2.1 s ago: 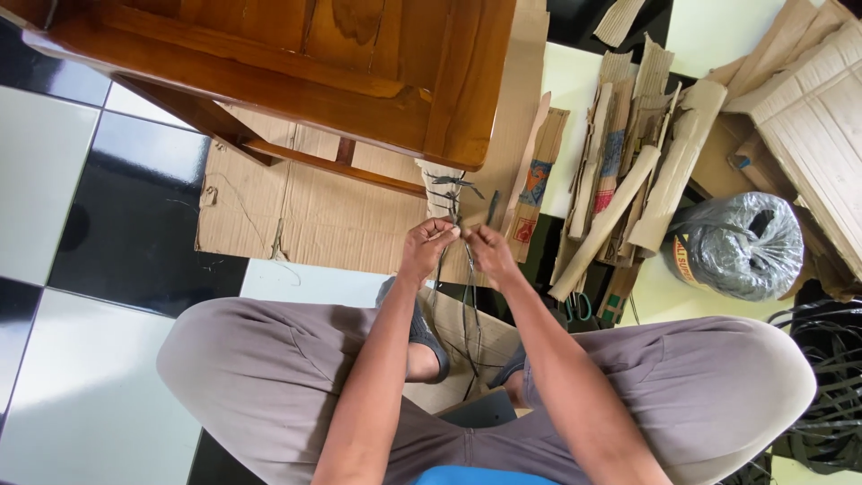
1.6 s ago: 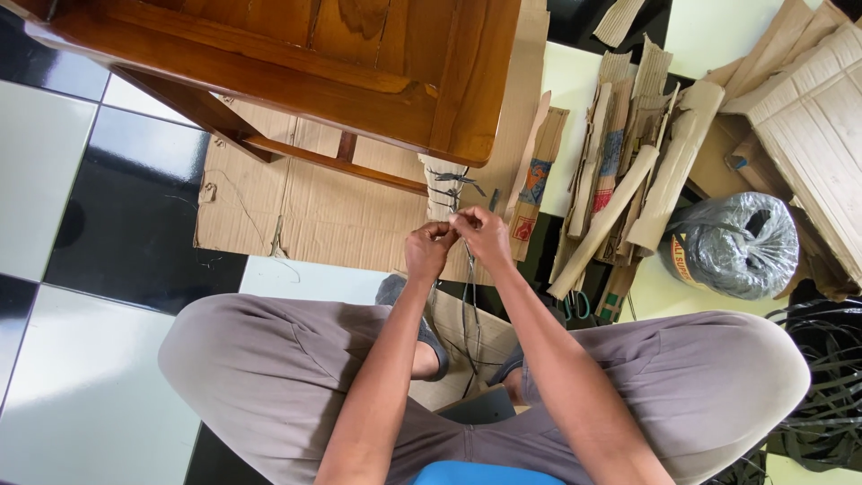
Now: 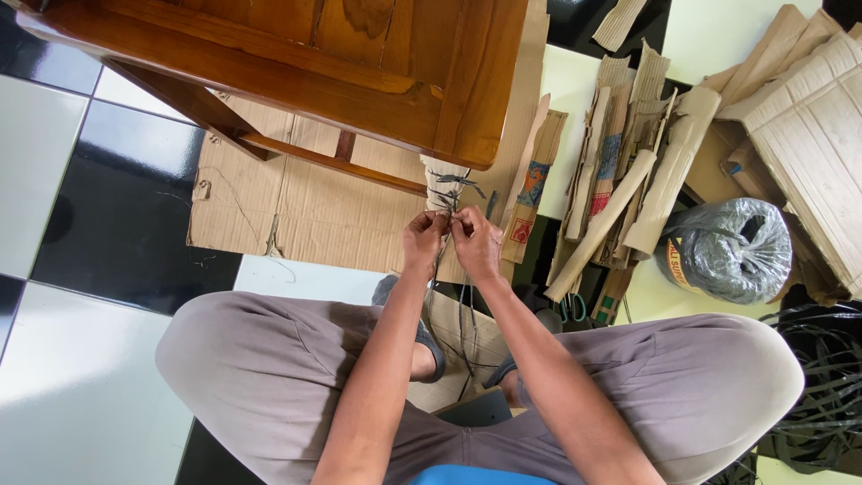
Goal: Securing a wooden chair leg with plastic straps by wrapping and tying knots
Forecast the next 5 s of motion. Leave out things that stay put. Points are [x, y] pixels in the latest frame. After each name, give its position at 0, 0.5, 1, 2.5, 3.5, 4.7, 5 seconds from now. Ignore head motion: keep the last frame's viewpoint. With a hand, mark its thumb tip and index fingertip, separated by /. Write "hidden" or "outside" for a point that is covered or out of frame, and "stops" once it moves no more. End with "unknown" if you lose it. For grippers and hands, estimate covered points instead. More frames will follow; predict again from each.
left hand: [446, 215]/[448, 217] [442, 216]/[444, 221] [444, 214]/[440, 220] [453, 217]/[450, 215] [446, 229]/[442, 228] [427, 279]/[428, 265] [429, 284]/[429, 269]
right hand: [454, 221]/[455, 219] [453, 223]/[449, 218] [452, 224]/[448, 217] [461, 238]/[461, 241] [469, 265]/[469, 262] [488, 260]/[490, 251] [501, 248]/[502, 242]

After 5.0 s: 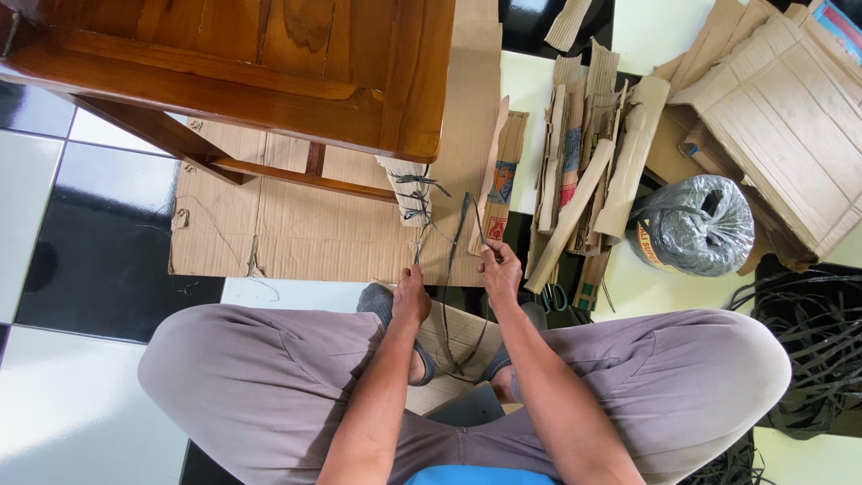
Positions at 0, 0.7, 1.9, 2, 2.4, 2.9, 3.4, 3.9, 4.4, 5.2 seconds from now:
black plastic tying strap: [444, 236] [456, 244] [447, 247] [448, 245] [438, 231] [419, 216] [415, 223] [423, 229] [427, 235] [427, 242]
left hand: [420, 290]/[420, 276] [456, 251]/[457, 251] [393, 243]/[395, 246] [397, 243]/[399, 246] [396, 237]/[394, 234] [395, 219]/[387, 197] [384, 235]/[381, 222] [402, 239]/[399, 239] [416, 235]/[414, 234] [429, 242]/[426, 243]
right hand: [485, 249]/[485, 243] [467, 251]/[465, 252] [488, 263]/[484, 267] [489, 257]/[486, 261] [478, 245]/[473, 250] [452, 193]/[448, 197] [446, 207]/[448, 209] [445, 233]/[443, 229] [438, 253]/[436, 256] [428, 268]/[427, 270]

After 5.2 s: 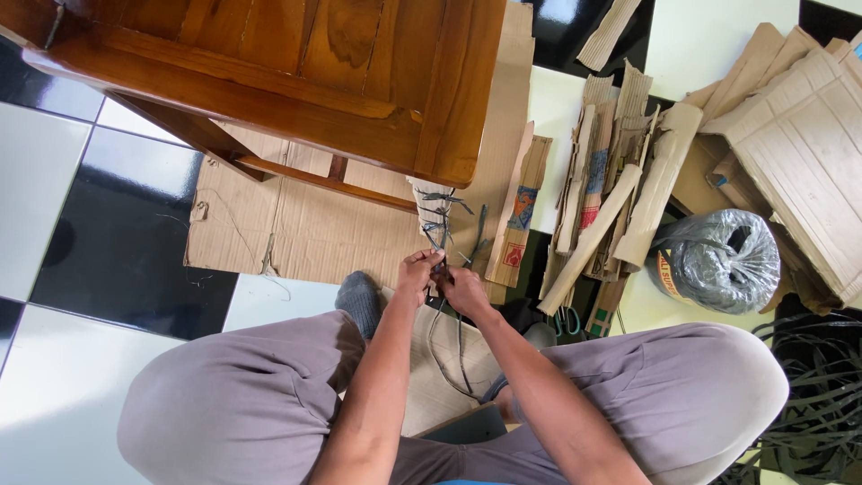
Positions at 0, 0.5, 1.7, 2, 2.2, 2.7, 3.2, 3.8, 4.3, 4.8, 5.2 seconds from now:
left hand: [442, 253]/[438, 253] [441, 256]/[437, 255] [439, 257]/[438, 256] [440, 256]/[441, 256] [441, 256]/[441, 256] [437, 253]/[437, 257] [433, 244]/[431, 250] [410, 231]/[434, 240] [435, 260]/[437, 245] stops
right hand: [440, 280]/[439, 281] [448, 262]/[448, 254] [456, 260]/[453, 249] [445, 252]/[450, 248] [447, 256]/[447, 248] [448, 256]/[439, 252] [443, 251]/[439, 248] stops

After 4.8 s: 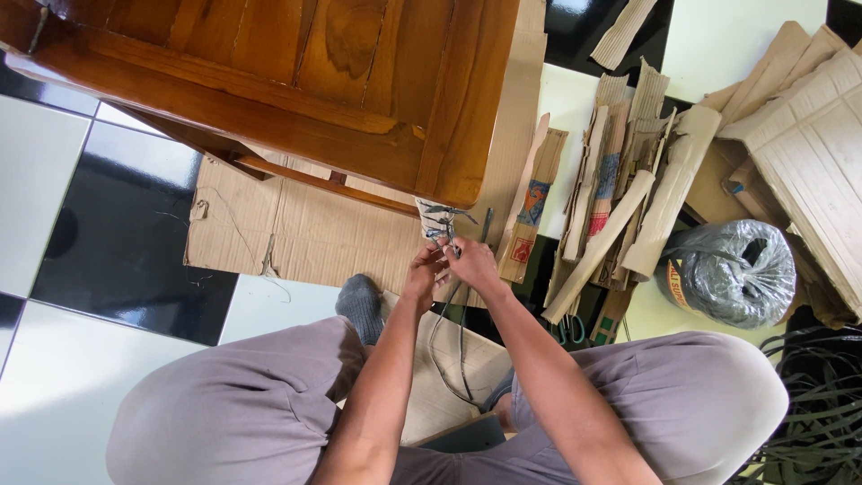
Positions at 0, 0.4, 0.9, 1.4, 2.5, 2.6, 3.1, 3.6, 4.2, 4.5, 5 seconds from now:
left hand: [444, 267]/[446, 241] [447, 261]/[443, 255] [428, 258]/[429, 255] [411, 249]/[412, 252] [447, 262]/[446, 257] [447, 262]/[446, 257] [442, 265]/[443, 256] [435, 254]/[437, 256] [435, 247]/[434, 249] stops
right hand: [448, 251]/[450, 252] [448, 254]/[449, 255] [449, 254]/[452, 253] [455, 233]/[457, 232] [452, 257]/[452, 255] [448, 250]/[452, 249] [446, 250]/[446, 247] [445, 253]/[438, 250] [444, 252]/[443, 249] [447, 250]/[446, 246] [441, 254]/[438, 254]

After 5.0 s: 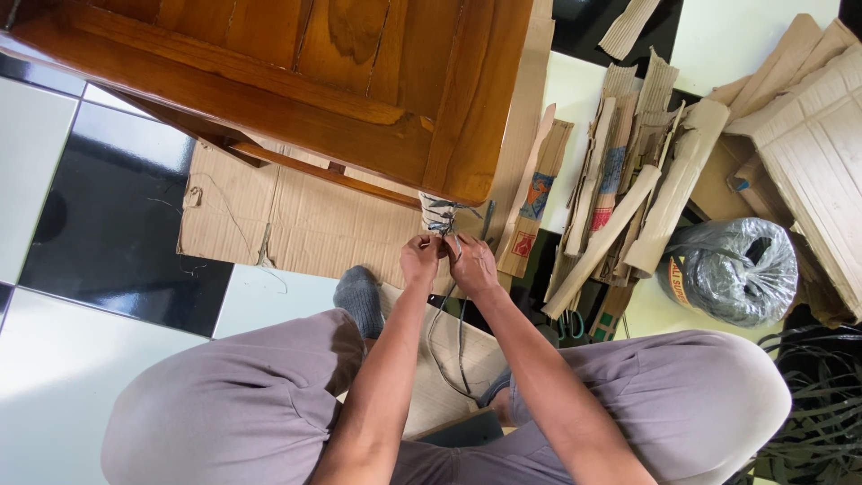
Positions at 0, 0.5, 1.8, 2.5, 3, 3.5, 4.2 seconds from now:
right hand: [446, 244]/[443, 243] [450, 250]/[444, 246] [451, 252]/[458, 258] [450, 273]/[452, 274] [469, 284]/[465, 276] [470, 285]/[466, 276] [477, 281]/[473, 271]

